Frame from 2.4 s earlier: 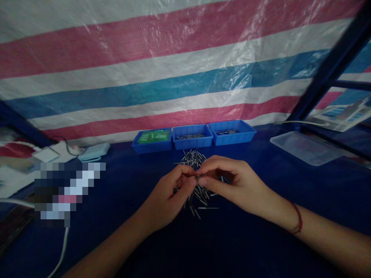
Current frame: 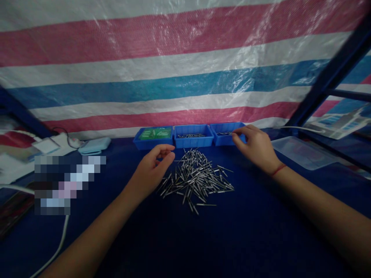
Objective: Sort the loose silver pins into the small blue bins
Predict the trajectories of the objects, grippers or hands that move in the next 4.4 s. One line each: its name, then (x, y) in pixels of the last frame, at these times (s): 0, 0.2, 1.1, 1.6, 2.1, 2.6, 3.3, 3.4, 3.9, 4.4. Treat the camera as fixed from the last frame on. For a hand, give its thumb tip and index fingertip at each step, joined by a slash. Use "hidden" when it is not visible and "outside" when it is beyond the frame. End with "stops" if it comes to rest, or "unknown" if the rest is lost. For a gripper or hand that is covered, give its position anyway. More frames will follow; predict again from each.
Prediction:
silver pin: hidden hidden (191, 168) (195, 168) (197, 172) (197, 172) (192, 170) (192, 172) (234, 122) hidden
silver pin: hidden hidden hidden (143, 179) (143, 179) (143, 179) (143, 179) (143, 179) (143, 179) (156, 177)
left hand: (175, 155)/(175, 152) (168, 165)/(172, 163) (189, 172)/(190, 174) (194, 172)/(194, 178) (200, 178)/(202, 183) (201, 178)/(200, 183) (193, 174)/(195, 172) (194, 174)/(193, 174) (197, 180)/(198, 170) (155, 175)/(150, 172)
right hand: (233, 136)/(231, 135) (224, 145)/(221, 145) (197, 181)/(192, 171) (202, 169)/(200, 169) (202, 172)/(201, 172) (202, 173)/(200, 174) (198, 175)/(194, 175) (196, 179)/(191, 182) (240, 126)/(238, 128) (224, 145)/(222, 141)

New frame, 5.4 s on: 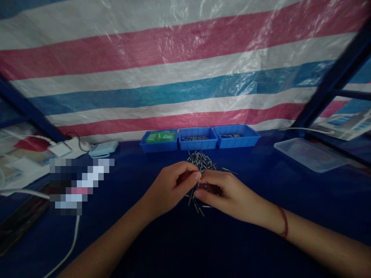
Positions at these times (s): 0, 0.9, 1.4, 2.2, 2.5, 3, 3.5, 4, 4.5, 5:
silver pin: (199, 182) (202, 174) (202, 167) hidden hidden hidden hidden hidden hidden hidden
silver pin: hidden hidden hidden hidden hidden hidden (189, 175) (200, 172) (203, 173) (202, 174)
left hand: (198, 175)/(199, 180) (201, 176)/(204, 176) (199, 174)/(202, 172) (200, 177)/(202, 173) (185, 165)/(186, 163) (183, 180)/(182, 181) (190, 179)/(188, 181) (196, 176)/(196, 178) (201, 174)/(200, 190) (204, 180)/(204, 180)
right hand: (196, 193)/(198, 197) (201, 182)/(201, 192) (208, 173)/(206, 169) (240, 130)/(241, 132) (241, 136)/(240, 134) (219, 162)/(213, 161) (210, 172)/(207, 176) (206, 173)/(205, 176) (207, 175)/(206, 176) (210, 176)/(207, 177)

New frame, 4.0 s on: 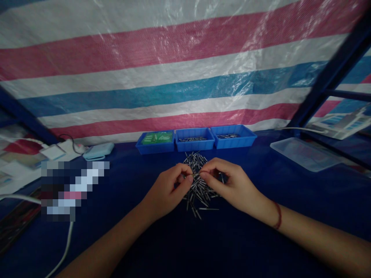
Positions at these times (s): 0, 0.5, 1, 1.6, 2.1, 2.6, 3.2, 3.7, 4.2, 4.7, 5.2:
silver pin: (197, 174) (199, 174) (199, 176) (195, 173) (204, 160) hidden hidden hidden hidden hidden hidden
silver pin: hidden hidden hidden hidden hidden hidden (179, 166) (196, 174) (200, 174) (200, 174) (194, 175)
left hand: (192, 177)/(192, 179) (198, 176)/(197, 192) (200, 182)/(201, 182) (197, 177)/(197, 173) (198, 177)/(196, 181) (183, 165)/(184, 165) (178, 168)/(178, 169) (193, 171)/(196, 172) (197, 178)/(200, 179) (200, 179)/(201, 178) (195, 177)/(194, 178)
right hand: (202, 174)/(202, 177) (203, 177)/(202, 177) (206, 178)/(204, 179) (204, 178)/(201, 176) (212, 159)/(209, 165) (229, 143)/(227, 145) (205, 179)/(204, 185) (197, 183)/(195, 184) (205, 176)/(205, 180) (205, 176)/(202, 175) (204, 176)/(201, 173)

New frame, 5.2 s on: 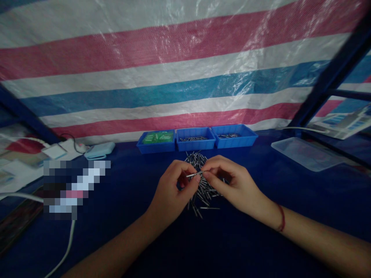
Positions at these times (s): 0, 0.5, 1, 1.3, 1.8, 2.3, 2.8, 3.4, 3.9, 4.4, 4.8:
silver pin: hidden hidden hidden hidden hidden (179, 166) (199, 174) (199, 175) (193, 176) (218, 137) hidden
left hand: (196, 177)/(195, 178) (197, 176)/(195, 174) (194, 171)/(197, 171) (174, 163)/(177, 165) (185, 183)/(178, 180) (179, 169)/(179, 171) (197, 177)/(198, 181) (199, 179)/(199, 180) (194, 178)/(194, 177) (197, 180)/(192, 164) (179, 175)/(187, 169)
right hand: (205, 175)/(202, 173) (207, 174)/(202, 177) (240, 133)/(238, 133) (219, 154)/(216, 156) (219, 153)/(217, 156) (218, 154)/(215, 156) (203, 174)/(199, 174) (203, 175)/(199, 174) (203, 176)/(201, 174) (226, 139)/(224, 143) (235, 136)/(234, 137)

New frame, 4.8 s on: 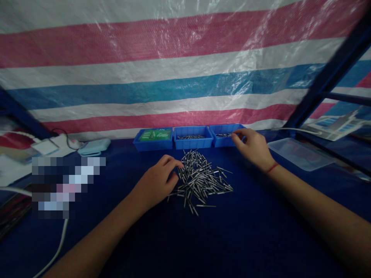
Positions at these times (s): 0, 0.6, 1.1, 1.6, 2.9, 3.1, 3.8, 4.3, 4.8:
silver pin: hidden hidden (175, 168) (196, 170) (191, 173) (216, 136) hidden hidden hidden
left hand: (176, 173)/(184, 167) (183, 177)/(182, 174) (176, 172)/(173, 172) (193, 173)/(196, 176) (192, 175)/(190, 168) (191, 175)/(188, 159) (188, 190)/(182, 186) (181, 188)/(180, 187) (180, 176)/(181, 179)
right hand: (233, 136)/(231, 137) (215, 153)/(211, 148) (214, 155)/(210, 150) (200, 172)/(195, 169) (197, 176)/(193, 181) (223, 139)/(221, 144) (221, 150)/(218, 150) (216, 158)/(212, 157) (212, 161)/(209, 163)

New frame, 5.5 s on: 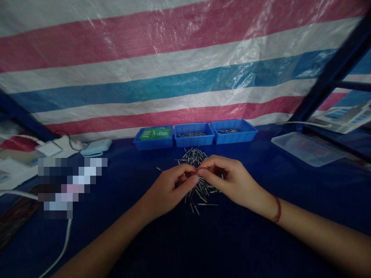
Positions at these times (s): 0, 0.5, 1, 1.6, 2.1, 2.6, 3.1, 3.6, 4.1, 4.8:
silver pin: (197, 171) (196, 171) (191, 169) (235, 120) hidden hidden hidden hidden hidden hidden
silver pin: (160, 170) (160, 170) (160, 170) (160, 173) (161, 175) (180, 165) (195, 178) (190, 173) (200, 154) (223, 132)
left hand: (198, 178)/(200, 179) (199, 176)/(201, 180) (192, 172)/(192, 171) (187, 168)/(187, 166) (159, 174)/(166, 169) (179, 167)/(179, 171) (199, 180)/(200, 186) (193, 175)/(192, 174) (191, 173)/(188, 165) (173, 201)/(166, 195)
right hand: (200, 172)/(199, 175) (200, 173)/(197, 173) (200, 173)/(196, 172) (238, 124)/(237, 128) (231, 139)/(228, 136) (204, 167)/(201, 165) (199, 181)/(196, 180) (205, 176)/(200, 176) (206, 163)/(202, 168) (231, 133)/(229, 133)

